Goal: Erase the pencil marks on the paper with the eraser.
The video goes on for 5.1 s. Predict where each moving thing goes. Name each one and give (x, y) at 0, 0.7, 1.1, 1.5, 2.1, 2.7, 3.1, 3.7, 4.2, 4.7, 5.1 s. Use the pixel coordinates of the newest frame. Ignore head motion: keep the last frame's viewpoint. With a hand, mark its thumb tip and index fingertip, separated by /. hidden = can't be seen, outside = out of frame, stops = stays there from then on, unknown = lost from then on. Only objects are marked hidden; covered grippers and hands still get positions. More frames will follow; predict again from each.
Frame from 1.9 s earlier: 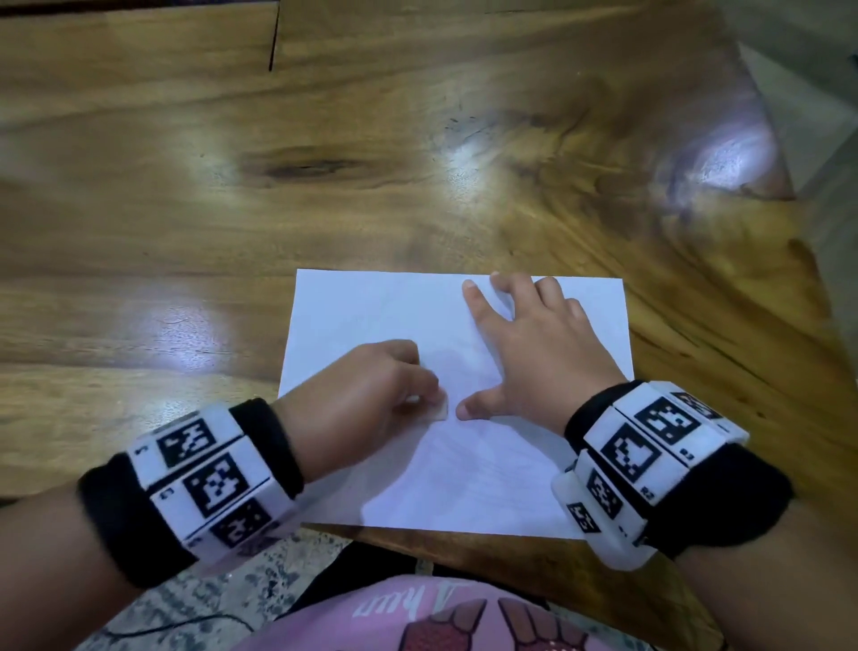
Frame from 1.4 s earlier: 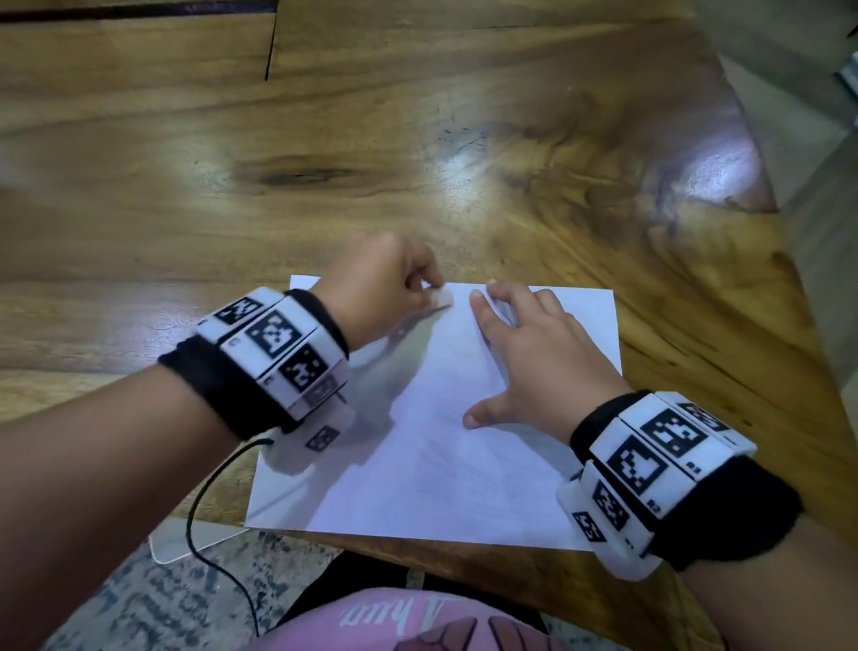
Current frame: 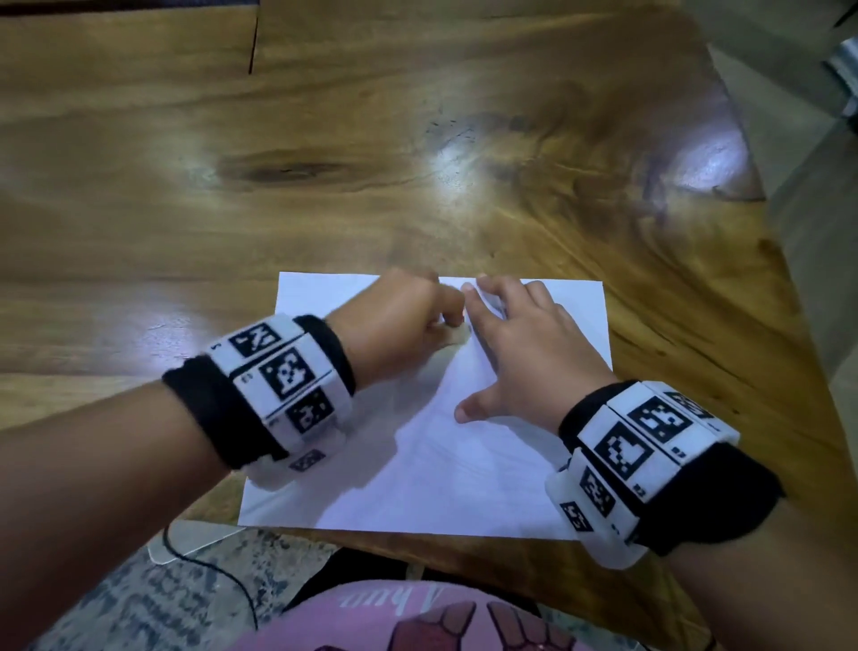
small white eraser: (457, 334) (427, 434) (444, 403) (448, 362) (439, 360) (439, 388) (422, 409) (406, 429) (442, 439) (424, 503) (413, 478)
left hand: (452, 320)/(456, 324) (424, 434)/(420, 443) (452, 402)/(443, 415) (450, 360)/(449, 360) (445, 356)/(451, 336) (444, 389)/(439, 390) (430, 418)/(421, 412) (410, 431)/(401, 435) (449, 439)/(449, 445) (420, 502)/(426, 507) (410, 478)/(417, 483)
right hand: (445, 414)/(460, 279) (450, 430)/(460, 279) (451, 431)/(462, 280) (451, 431)/(461, 280) (465, 455)/(455, 293) stops

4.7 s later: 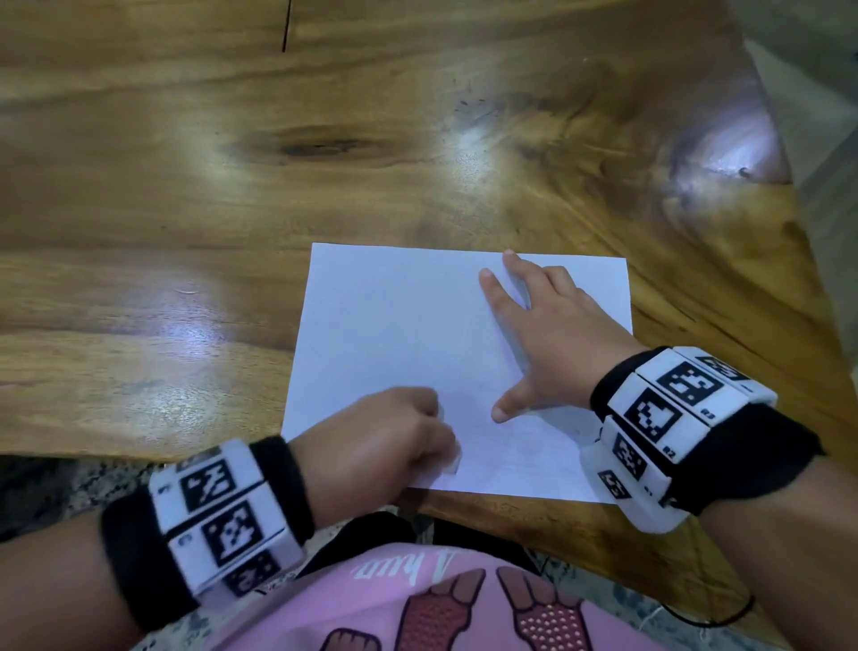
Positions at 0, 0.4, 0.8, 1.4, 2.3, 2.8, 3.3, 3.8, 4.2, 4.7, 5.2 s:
small white eraser: (450, 460) (440, 437) (454, 414) (365, 344) (380, 445) (458, 426) (461, 427) (445, 442) (487, 266) (493, 286) (490, 293)
left hand: (446, 459)/(452, 464) (438, 437)/(443, 442) (456, 416)/(461, 418) (362, 349)/(373, 331) (396, 442)/(387, 451) (460, 425)/(462, 430) (460, 424)/(465, 431) (440, 434)/(455, 435) (494, 259)/(491, 252) (491, 276)/(492, 271) (490, 282)/(486, 285)
right hand: (487, 420)/(483, 266) (486, 420)/(482, 268) (486, 420)/(482, 267) (485, 420)/(483, 266) (474, 426)/(486, 266) (474, 429)/(483, 266) (472, 425)/(483, 263) (495, 403)/(520, 252) (496, 401)/(511, 253) stops

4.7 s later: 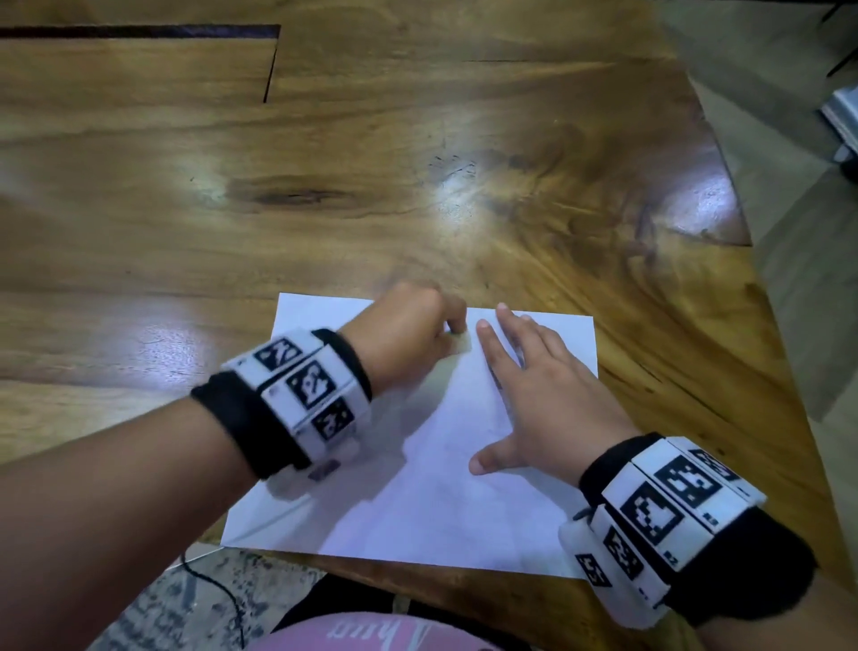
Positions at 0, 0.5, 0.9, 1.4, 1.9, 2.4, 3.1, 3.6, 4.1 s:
small white eraser: (460, 342) (457, 349) (460, 329) (460, 329) (457, 334) (469, 343) (415, 411) (366, 399) (359, 361)
white sheet of paper: (428, 421) (428, 421) (428, 421) (428, 421) (428, 421) (428, 421) (429, 425) (409, 414) (387, 398)
left hand: (457, 332)/(460, 327) (456, 339)/(453, 341) (457, 319)/(458, 315) (456, 319)/(456, 311) (461, 322)/(461, 313) (468, 335)/(471, 333) (411, 408)/(409, 412) (357, 398)/(365, 402) (359, 345)/(364, 354)
right hand: (458, 464)/(478, 308) (458, 464)/(478, 308) (460, 462)/(479, 309) (458, 462)/(479, 309) (458, 464)/(478, 308) (457, 464)/(478, 308) (489, 395)/(550, 279) (492, 383)/(532, 308) (451, 395)/(462, 296)

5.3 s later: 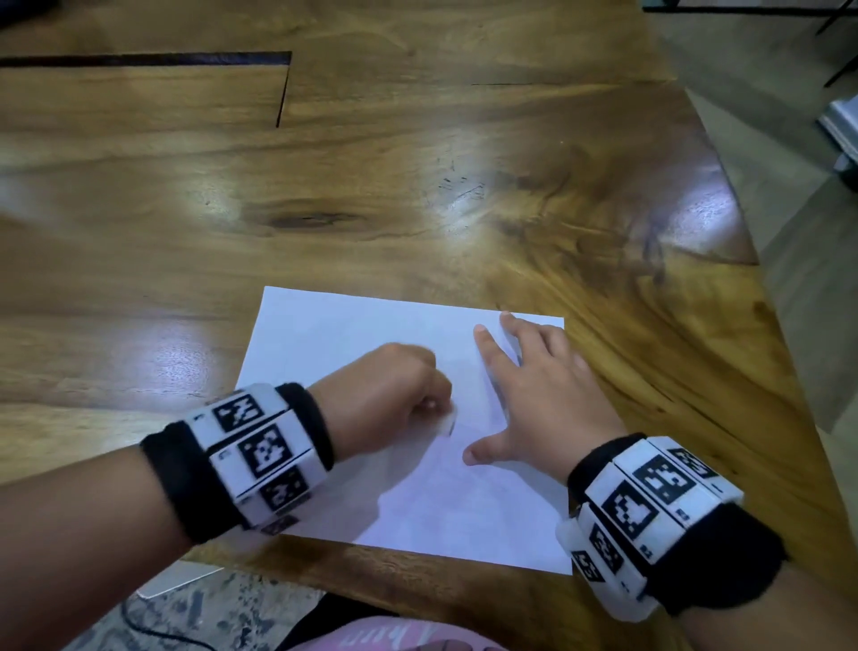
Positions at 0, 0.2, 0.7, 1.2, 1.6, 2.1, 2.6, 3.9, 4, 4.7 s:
small white eraser: (445, 420) (453, 343) (449, 368) (426, 324) (425, 352) (460, 341) (465, 345) (473, 322) (477, 357) (470, 389)
left hand: (438, 414)/(441, 421) (456, 339)/(452, 338) (450, 361)/(443, 365) (427, 319)/(426, 309) (433, 350)/(430, 340) (460, 330)/(462, 325) (466, 334)/(464, 333) (475, 320)/(474, 315) (480, 354)/(479, 357) (469, 383)/(465, 388)
right hand: (454, 452)/(474, 317) (452, 452)/(474, 317) (453, 452)/(475, 316) (453, 452)/(475, 316) (453, 451)/(475, 317) (453, 454)/(475, 317) (454, 452)/(476, 317) (475, 458)/(499, 317) stops

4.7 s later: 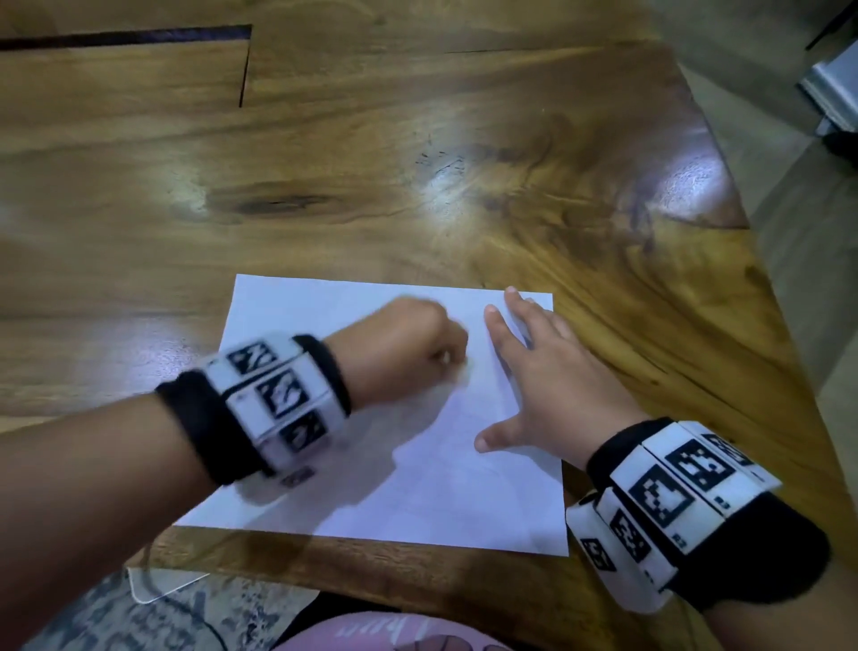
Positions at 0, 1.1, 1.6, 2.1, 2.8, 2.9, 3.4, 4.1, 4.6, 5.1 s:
small white eraser: (457, 372) (443, 429) (401, 441) (391, 451) (370, 464) (404, 407) (410, 435) (380, 521) (395, 510) (444, 448)
left hand: (455, 366)/(452, 371) (438, 424)/(439, 432) (407, 445)/(397, 452) (399, 449)/(384, 451) (369, 463)/(363, 461) (409, 411)/(407, 399) (414, 439)/(413, 431) (394, 516)/(360, 521) (402, 513)/(377, 523) (445, 450)/(438, 457)
right hand: (467, 444)/(485, 298) (458, 451)/(461, 318) (452, 474)/(460, 318) (453, 475)/(461, 320) (449, 488)/(460, 319) stops

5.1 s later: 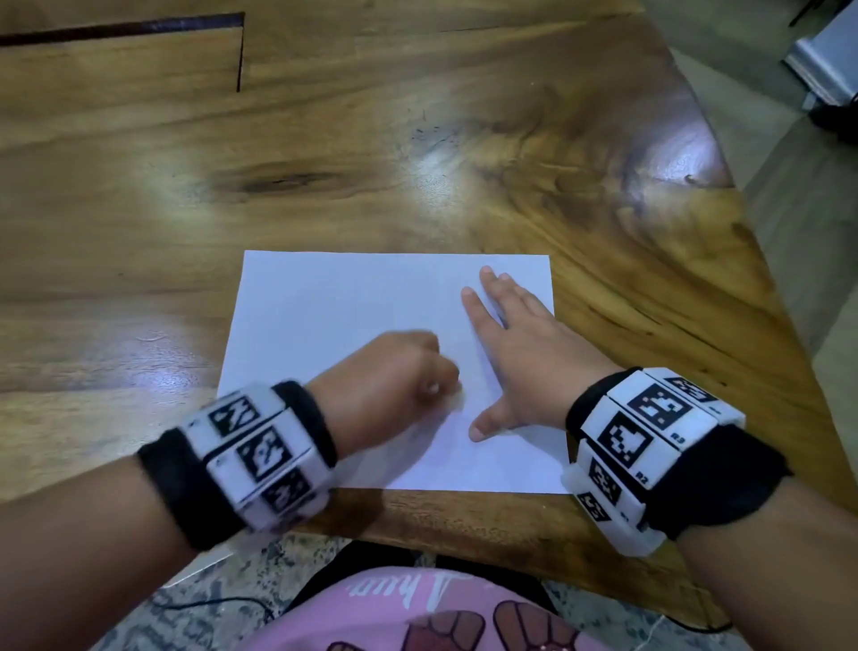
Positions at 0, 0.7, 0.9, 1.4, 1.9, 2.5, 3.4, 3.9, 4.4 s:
small white eraser: (453, 399) (434, 441) (452, 404) (443, 355) (444, 399) (421, 434) (467, 373) (471, 358) (490, 333)
left hand: (454, 401)/(448, 408) (435, 440)/(431, 449) (452, 406)/(441, 417) (449, 358)/(449, 340) (447, 397)/(428, 414) (393, 436)/(396, 446) (460, 363)/(459, 368) (468, 348)/(467, 349) (490, 330)/(490, 328)
right hand: (463, 436)/(466, 282) (462, 436)/(465, 282) (461, 437)/(464, 281) (461, 435)/(463, 280) (464, 435)/(465, 279) (480, 419)/(508, 265) (498, 404)/(525, 262) stops

